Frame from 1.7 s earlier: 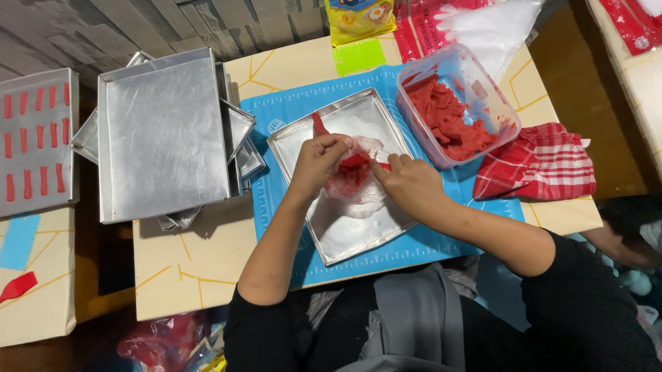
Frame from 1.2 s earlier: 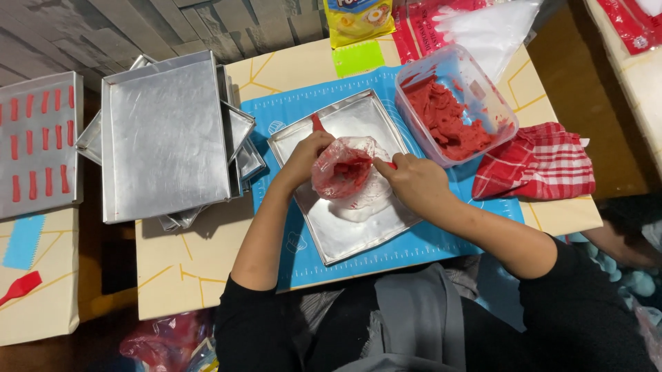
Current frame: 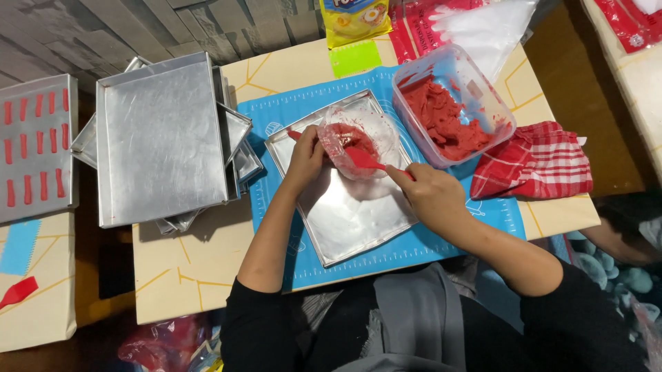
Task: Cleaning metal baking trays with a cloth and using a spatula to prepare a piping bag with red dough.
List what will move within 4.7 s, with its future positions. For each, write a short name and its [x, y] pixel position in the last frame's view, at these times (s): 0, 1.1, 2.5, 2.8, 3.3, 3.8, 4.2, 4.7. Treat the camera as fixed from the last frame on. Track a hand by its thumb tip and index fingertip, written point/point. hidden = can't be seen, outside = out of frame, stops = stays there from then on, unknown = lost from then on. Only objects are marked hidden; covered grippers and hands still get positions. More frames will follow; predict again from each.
clear piping bag with red dough: [345, 148] [345, 155] [337, 162] [343, 167] [347, 168] [343, 153] [353, 155] [343, 158]
left hand: [325, 139]/[329, 137] [334, 114]/[340, 123] [321, 84]/[335, 112] [379, 123]/[350, 140] [362, 133]/[363, 136] [350, 108]/[347, 116] [340, 118]/[345, 119] [320, 119]/[327, 120]
right hand: [409, 183]/[393, 172] [420, 188]/[406, 176] [388, 182]/[372, 165] [386, 182]/[377, 173] [387, 183]/[381, 178] [394, 182]/[384, 170] [399, 175]/[382, 160] [414, 184]/[398, 172]

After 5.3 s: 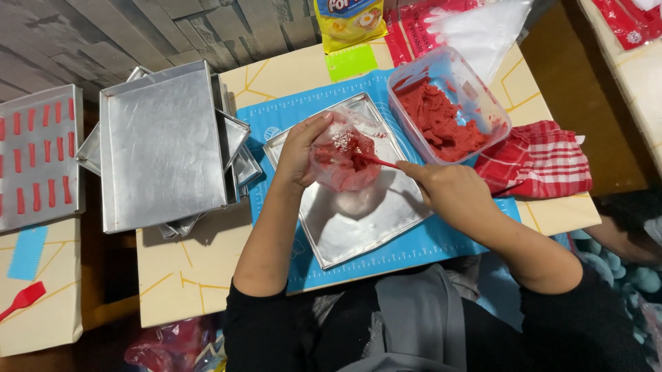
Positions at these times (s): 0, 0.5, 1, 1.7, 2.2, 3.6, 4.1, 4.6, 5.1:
clear piping bag with red dough: [342, 158] [339, 131] [341, 143] [356, 157] [338, 150] [371, 162] [359, 176] [355, 174] [338, 193]
red silicone spatula: [384, 163] [385, 144] [382, 159] [392, 147] [384, 161] [402, 167] [401, 189] [400, 184] [377, 208]
left hand: [331, 115]/[337, 117] [314, 87]/[320, 86] [319, 106]/[324, 107] [357, 123]/[364, 122] [324, 107]/[332, 105] [347, 197]/[339, 154] [335, 158]/[346, 140] [358, 208]/[354, 201] [306, 203]/[313, 203]
right hand: [420, 180]/[400, 166] [419, 162]/[407, 152] [417, 175]/[403, 165] [411, 165]/[398, 148] [410, 177]/[395, 164] [419, 188]/[404, 173] [420, 193]/[416, 192] [414, 189]/[414, 184] [401, 217]/[387, 213]

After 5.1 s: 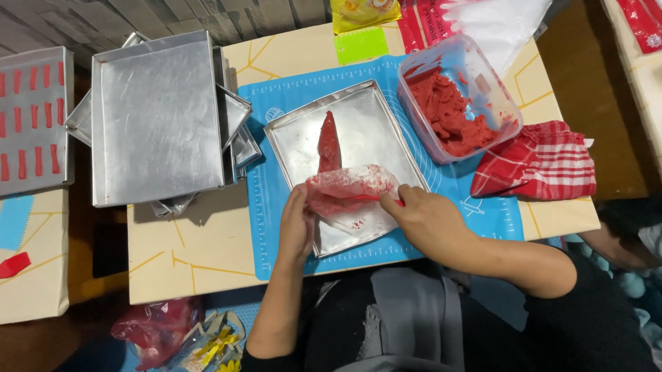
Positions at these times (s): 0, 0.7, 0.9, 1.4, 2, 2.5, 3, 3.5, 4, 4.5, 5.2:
clear piping bag with red dough: [339, 181] [335, 165] [335, 168] [334, 177] [324, 175] [334, 150] [342, 160] [337, 177] [327, 186] [336, 172] [339, 183]
red silicone spatula: [379, 198] [365, 171] [365, 177] [363, 189] [359, 179] [352, 177] [373, 173] [360, 199] [352, 198] [369, 171] [376, 190]
left hand: [306, 189]/[313, 189] [294, 181]/[300, 181] [294, 186]/[301, 183] [343, 224]/[342, 211] [299, 207]/[298, 192] [318, 163]/[319, 149] [308, 174]/[309, 161] [315, 201]/[317, 192] [311, 208]/[309, 197] [306, 205]/[306, 198] [310, 218]/[314, 204]
right hand: [403, 210]/[389, 204] [392, 188]/[383, 181] [390, 191]/[384, 190] [384, 195]/[379, 190] [377, 186]/[371, 187] [368, 204]/[361, 185] [391, 188]/[376, 178] [381, 227]/[365, 203] [379, 225]/[360, 203] [398, 195]/[384, 174] [396, 201]/[381, 198]

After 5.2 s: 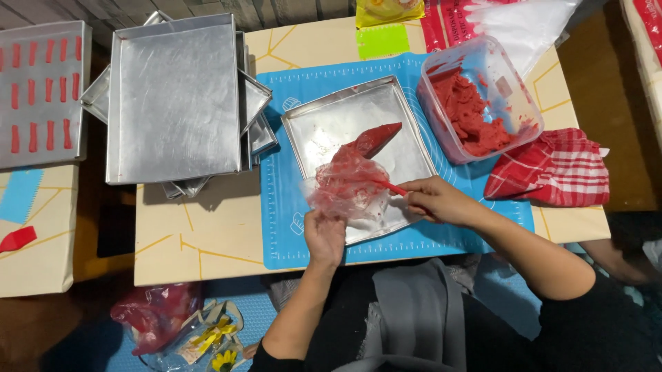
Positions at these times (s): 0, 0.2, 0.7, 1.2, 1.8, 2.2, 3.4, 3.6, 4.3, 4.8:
clear piping bag with red dough: [350, 176] [357, 165] [367, 166] [362, 159] [362, 156] [360, 154] [363, 157] [360, 157] [357, 156] [349, 159]
red silicone spatula: [388, 185] [396, 175] [398, 176] [398, 171] [388, 173] [384, 181] [376, 187] [378, 186] [378, 183] [385, 171]
left hand: [319, 209]/[324, 196] [310, 188]/[306, 180] [373, 149]/[372, 144] [337, 133]/[341, 134] [348, 190]/[351, 181] [347, 176]/[349, 167] [355, 169]/[350, 159] [352, 165]/[347, 159] [344, 180]/[349, 169] [321, 185]/[327, 175]
right hand: [408, 196]/[392, 193] [415, 192]/[401, 178] [422, 193]/[411, 179] [428, 190]/[413, 177] [416, 198]/[401, 179] [403, 206]/[389, 185] [400, 212]/[385, 191] [401, 211]/[388, 192] [398, 207]/[385, 192] [409, 192]/[397, 175]

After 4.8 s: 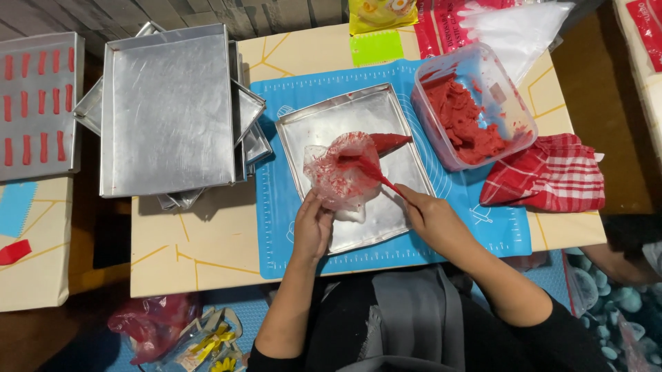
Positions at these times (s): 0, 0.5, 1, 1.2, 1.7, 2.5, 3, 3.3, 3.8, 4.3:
clear piping bag with red dough: [348, 168] [349, 170] [346, 181] [339, 183] [350, 173] [356, 173] [347, 165] [344, 169] [349, 171] [352, 171]
red silicone spatula: [384, 181] [390, 168] [370, 202] [361, 198] [382, 173] [373, 187] [351, 215] [372, 198] [375, 188] [374, 187]
left hand: [320, 195]/[325, 185] [325, 204]/[332, 195] [320, 207]/[328, 200] [320, 210]/[327, 202] [328, 212]/[333, 204] [347, 180]/[352, 178] [335, 169]/[339, 167] [331, 166]/[338, 165] [338, 167]/[345, 166] [341, 170]/[346, 168]
right hand: [408, 202]/[396, 185] [421, 200]/[407, 180] [397, 224]/[386, 207] [395, 221]/[379, 201] [413, 193]/[398, 176] [390, 212]/[382, 197] [384, 233]/[373, 217] [409, 222]/[395, 207] [404, 216]/[396, 199] [403, 214]/[395, 196]

